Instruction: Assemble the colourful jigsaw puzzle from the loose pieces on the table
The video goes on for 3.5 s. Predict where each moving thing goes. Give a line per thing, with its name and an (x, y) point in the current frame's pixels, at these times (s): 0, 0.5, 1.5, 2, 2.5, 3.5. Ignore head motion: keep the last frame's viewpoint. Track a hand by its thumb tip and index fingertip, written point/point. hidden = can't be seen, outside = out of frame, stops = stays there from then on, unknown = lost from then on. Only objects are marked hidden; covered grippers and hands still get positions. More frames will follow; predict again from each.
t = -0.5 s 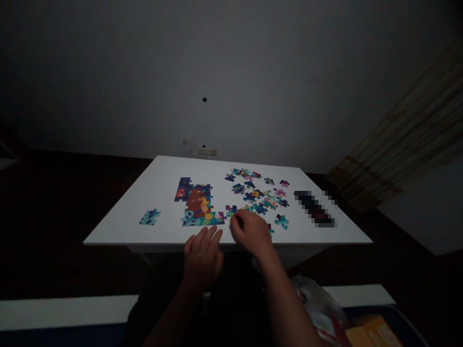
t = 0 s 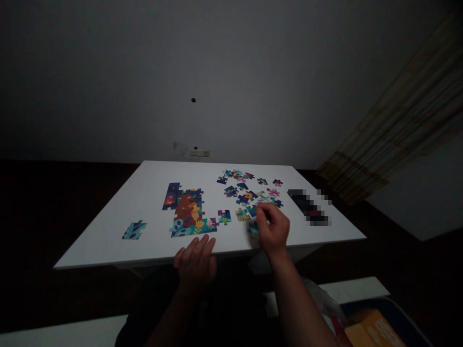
left hand: (207, 253)/(214, 240) (210, 252)/(214, 240) (207, 252)/(212, 242) (206, 252)/(213, 240) (206, 259)/(213, 242) (205, 262)/(213, 242)
right hand: (259, 210)/(254, 213) (252, 198)/(248, 189) (279, 198)/(273, 196) (287, 196)/(280, 193) (284, 198)/(277, 198) (278, 198)/(275, 200)

